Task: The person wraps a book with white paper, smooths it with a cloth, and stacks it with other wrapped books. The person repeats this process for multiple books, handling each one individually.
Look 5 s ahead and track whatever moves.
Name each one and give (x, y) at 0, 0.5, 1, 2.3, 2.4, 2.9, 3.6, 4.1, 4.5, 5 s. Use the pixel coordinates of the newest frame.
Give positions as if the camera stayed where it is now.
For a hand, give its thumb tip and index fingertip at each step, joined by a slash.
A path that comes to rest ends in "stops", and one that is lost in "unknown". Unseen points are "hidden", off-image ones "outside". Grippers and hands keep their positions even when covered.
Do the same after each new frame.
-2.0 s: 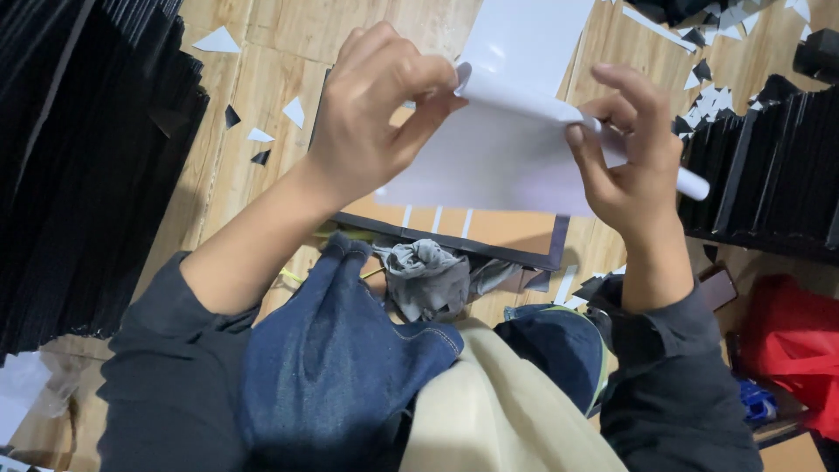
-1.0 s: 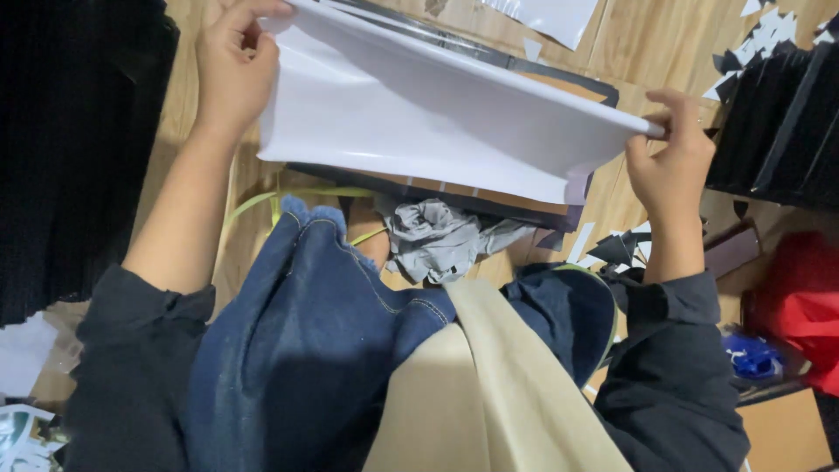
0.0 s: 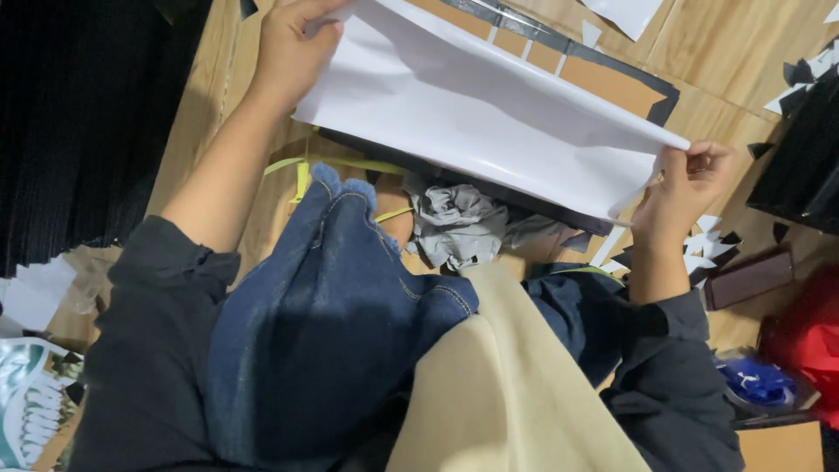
white glossy paper sheet: (472, 111) (467, 109) (455, 116) (451, 109) (461, 104) (491, 96) stops
left hand: (332, 24)/outside (312, 18)/(311, 7) (334, 34)/(333, 18) (323, 24)/(337, 3) (327, 21)/outside (354, 25)/outside (363, 19)/outside (360, 19)/outside (359, 18)/outside (352, 26)/outside
right hand: (673, 144)/(692, 159) (651, 149)/(663, 139) (622, 157)/(629, 133) (612, 139)/(620, 110) (622, 134)/(630, 107) (655, 119)/(661, 100) (655, 119)/(660, 102) (652, 124)/(656, 103) (653, 115)/(659, 94) (649, 124)/(652, 98)

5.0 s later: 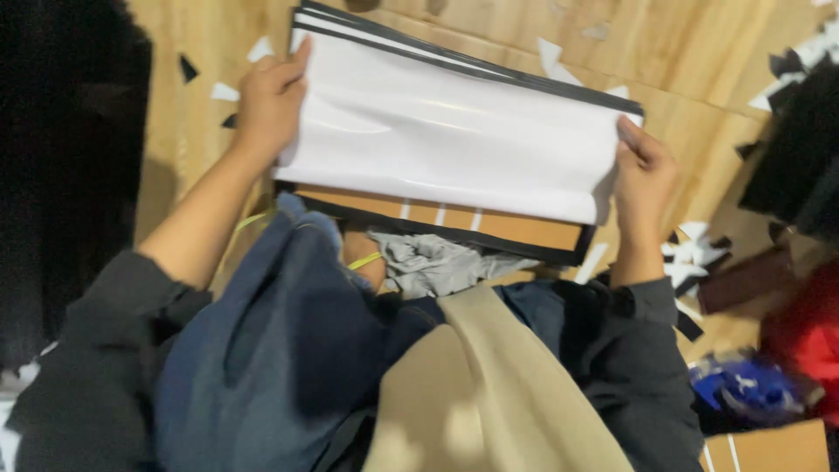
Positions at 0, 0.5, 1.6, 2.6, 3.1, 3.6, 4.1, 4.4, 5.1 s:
white glossy paper sheet: (452, 131) (452, 136) (475, 166) (443, 193) (441, 197) (436, 213) (454, 186) (437, 163) (445, 190)
grey cloth: (437, 265) (437, 265) (437, 265) (437, 265) (437, 265) (410, 273) (422, 170) (507, 166) (427, 230)
left hand: (298, 82)/(307, 41) (309, 78)/(312, 36) (449, 117)/(489, 83) (444, 198)/(459, 151) (339, 171)/(324, 127) (346, 168)/(340, 120) (377, 130)/(395, 83) (375, 125)/(391, 77) (310, 106)/(281, 61)
right hand: (622, 149)/(623, 121) (625, 144)/(624, 120) (447, 214)/(442, 205) (454, 170)/(463, 140) (544, 216)/(577, 183) (419, 279)/(414, 277) (363, 167)/(380, 124) (491, 129)/(512, 75) (388, 240)/(374, 211)

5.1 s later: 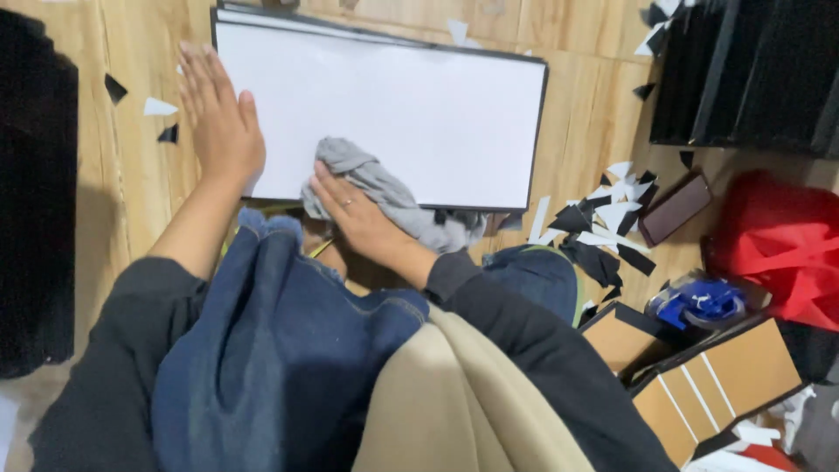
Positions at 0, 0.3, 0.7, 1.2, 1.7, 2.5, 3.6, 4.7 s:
white glossy paper sheet: (378, 118) (374, 104) (348, 108) (351, 98) (367, 99) (381, 121) stops
grey cloth: (380, 197) (502, 188) (384, 180) (397, 94) (508, 174) (511, 180) (511, 180) (565, 169)
black-edged brown book cover: (378, 118) (377, 102) (374, 113) (364, 98) (368, 100) (382, 126) stops
black-edged brown book cover: hidden hidden hidden hidden hidden outside outside (349, 11)
left hand: (242, 89)/(206, 47) (207, 108)/(186, 86) (215, 122)/(219, 108) (210, 121)/(214, 103) (219, 121)/(209, 74) (232, 89)/(198, 51) (268, 36)/outside (226, 51)/(222, 67)
right hand: (341, 201)/(323, 177) (515, 172)/(534, 132) (393, 174)/(376, 148) (351, 63)/(361, 58) (549, 120)/(551, 130) (821, 133)/outside outside (633, 141)/(664, 128)

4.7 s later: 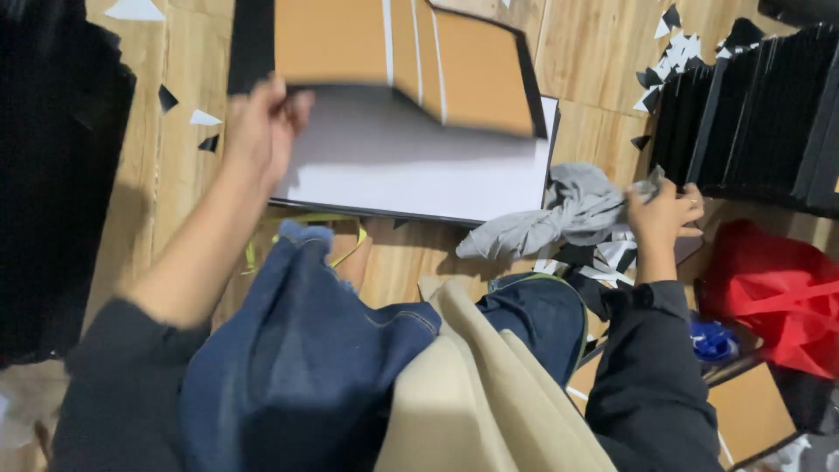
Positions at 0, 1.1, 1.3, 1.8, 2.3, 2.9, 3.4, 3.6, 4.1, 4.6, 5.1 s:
white glossy paper sheet: (322, 8) (322, 8) outside (332, 3) (372, 35) (463, 110) (436, 75) (418, 131) (415, 137) (422, 137) (431, 132)
grey cloth: (566, 212) (594, 194) stops
black-edged brown book cover: (400, 59) (420, 154) (422, 159) (419, 164) (376, 194) stops
left hand: (282, 83)/(276, 96) (305, 65)/(281, 29) (349, 26)/(353, 1) (337, 1)/outside unknown
right hand: (629, 190)/(656, 181) (529, 189)/(549, 171) (527, 186)/(548, 171) (526, 189)/(546, 173) (490, 134)/(531, 92) (521, 59)/(570, 30) (669, 82)/(700, 86) (593, 138)/(614, 145) (546, 139)/(551, 120) stops

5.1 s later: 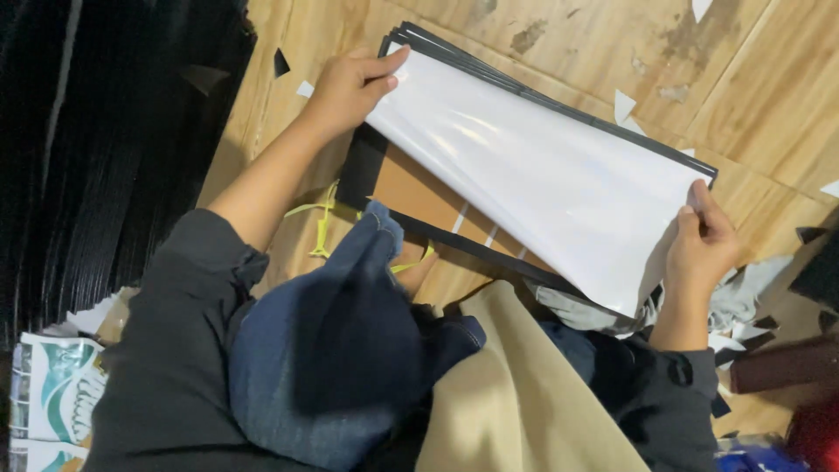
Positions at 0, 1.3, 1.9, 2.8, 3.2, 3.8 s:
white glossy paper sheet: (540, 168) (527, 167) (536, 168) (540, 188) (537, 188) (517, 182)
left hand: (391, 78)/(405, 49) (387, 78)/(397, 53) (393, 79)/(401, 54) (516, 140)/(557, 124) (533, 176)/(568, 120) (490, 210)/(501, 151)
right hand: (688, 208)/(700, 187) (690, 210)/(703, 184) (695, 208)/(703, 183) (500, 243)/(499, 217) (476, 270)/(472, 241) (593, 208)/(624, 174)

